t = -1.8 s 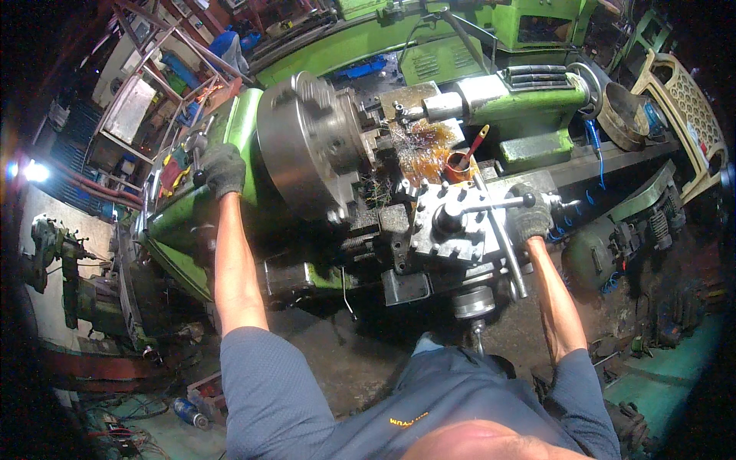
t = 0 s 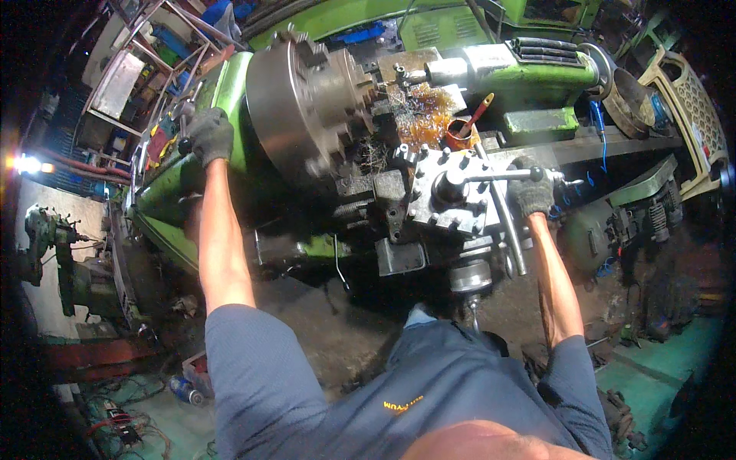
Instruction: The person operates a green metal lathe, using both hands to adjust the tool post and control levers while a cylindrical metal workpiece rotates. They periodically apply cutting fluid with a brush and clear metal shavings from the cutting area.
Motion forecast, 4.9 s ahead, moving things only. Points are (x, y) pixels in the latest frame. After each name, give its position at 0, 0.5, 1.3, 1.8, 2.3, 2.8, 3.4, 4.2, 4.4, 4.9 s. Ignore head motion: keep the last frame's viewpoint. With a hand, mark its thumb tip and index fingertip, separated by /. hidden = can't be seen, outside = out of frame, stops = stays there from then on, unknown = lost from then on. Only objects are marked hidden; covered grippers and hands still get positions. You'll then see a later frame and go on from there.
metal gear selector lever: (185, 129) (184, 129) (186, 129) (185, 132) (184, 132) (185, 131) (208, 118) hidden hidden hidden
left hand: (220, 116)/(220, 119) (220, 115)/(220, 119) (220, 116)/(221, 120) (219, 118)/(221, 120) (219, 117)/(221, 120) (219, 116)/(220, 120) (357, 188)/(361, 174) (531, 207)/(528, 193) (529, 202)/(526, 191) (505, 174)/(502, 172)
right hand: (516, 170)/(516, 166) (515, 171)/(516, 167) (515, 170)/(517, 167) (515, 170)/(517, 167) (515, 169)/(517, 166) (514, 171)/(516, 167) (588, 124)/(593, 121) (600, 76)/(605, 76) (608, 78)/(612, 81) (581, 121)/(590, 106)

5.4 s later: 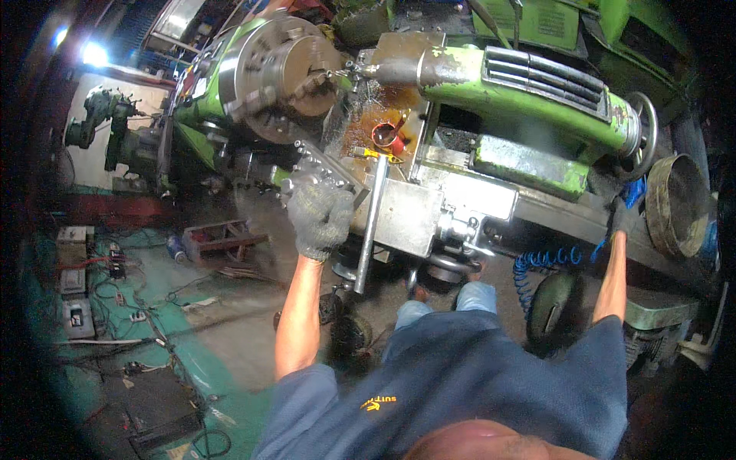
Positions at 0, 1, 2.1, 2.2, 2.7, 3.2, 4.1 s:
blue air blow gun: (634, 191) (393, 123) (360, 102) (358, 102) (348, 99) (361, 83) (359, 87)
left hand: (348, 196)/(345, 199) (368, 183)/(357, 193) (364, 187)/(359, 195) (366, 187)/(361, 195) (370, 183)/(361, 191) stops
right hand: (619, 198)/(632, 192) (435, 137)/(449, 118) (386, 117)/(410, 102) (387, 118)/(412, 104) (372, 114)/(394, 107) (378, 108)/(398, 100) (365, 97)/(375, 105)

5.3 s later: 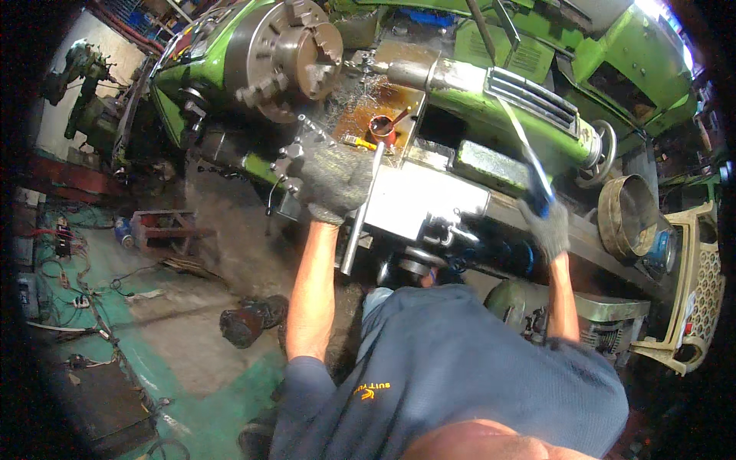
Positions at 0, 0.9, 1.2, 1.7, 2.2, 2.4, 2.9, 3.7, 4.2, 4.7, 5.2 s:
blue air blow gun: (538, 184) (600, 212) (583, 194) (581, 201) stops
red-handled oil brush: (397, 120) (397, 120) (397, 120) (397, 120) (402, 112) (390, 115) (384, 119) (378, 58) (381, 86) (400, 122) (400, 122)
left hand: (371, 164)/(362, 167) (353, 161)/(352, 160) (352, 158)/(350, 161) (356, 162)/(356, 166) (384, 165)/(371, 170) (389, 169)/(374, 175) (388, 179)/(380, 178) (393, 191)/(391, 187) (383, 194)/(383, 180) (279, 207)/(272, 204) (268, 199)/(270, 197)
right hand: (519, 203)/(531, 199) (586, 212)/(592, 215) (574, 194)/(581, 203) (539, 197)/(546, 192) (395, 113)/(404, 113) (389, 118)/(391, 114) (397, 117)/(397, 114) (385, 57)/(390, 59) (398, 85)/(406, 81) (423, 136)/(440, 131) (517, 244)/(526, 241)

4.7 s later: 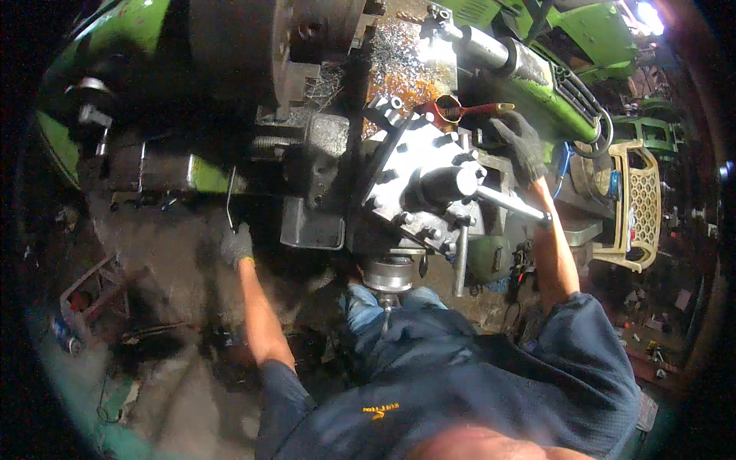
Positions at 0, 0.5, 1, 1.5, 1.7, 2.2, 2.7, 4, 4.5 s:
bent metal spindle control lever: (229, 201) (219, 191) (235, 176) (235, 176) (235, 176) (235, 176) (235, 176) hidden hidden
left hand: (246, 221)/(231, 220) (218, 213)/(217, 208) (252, 221)/(220, 204) (412, 197)/(405, 155) (413, 200)/(408, 160) (416, 222)/(414, 182) (429, 220)/(433, 179) (414, 212)/(431, 162) unknown
right hand: (499, 127)/(503, 118) (548, 213)/(550, 208) (550, 170)/(550, 169) (537, 144)/(535, 148) (546, 154)/(540, 156) (551, 161)/(540, 161) (538, 147)/(537, 152) (514, 209)/(526, 189) (489, 188)/(492, 186)

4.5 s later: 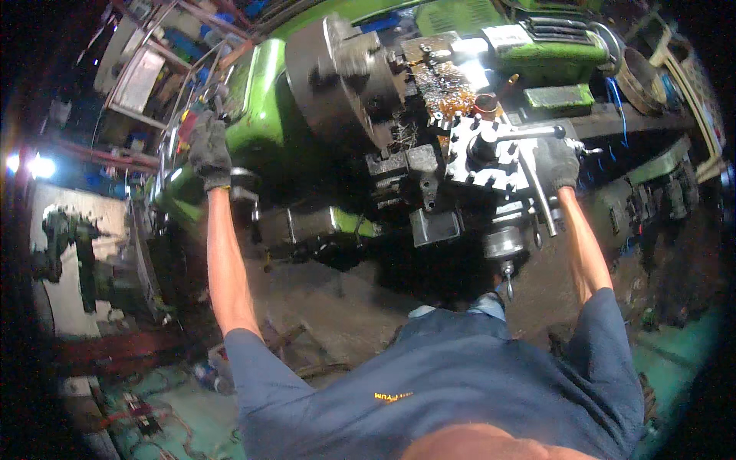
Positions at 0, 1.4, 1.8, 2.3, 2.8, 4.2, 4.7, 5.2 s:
metal gear selector lever: (216, 106) (217, 90) stops
left hand: (223, 119)/(216, 110) (229, 91)/(225, 91) (231, 92)/(225, 92) (225, 94)/(222, 93) (229, 92)/(220, 91) stops

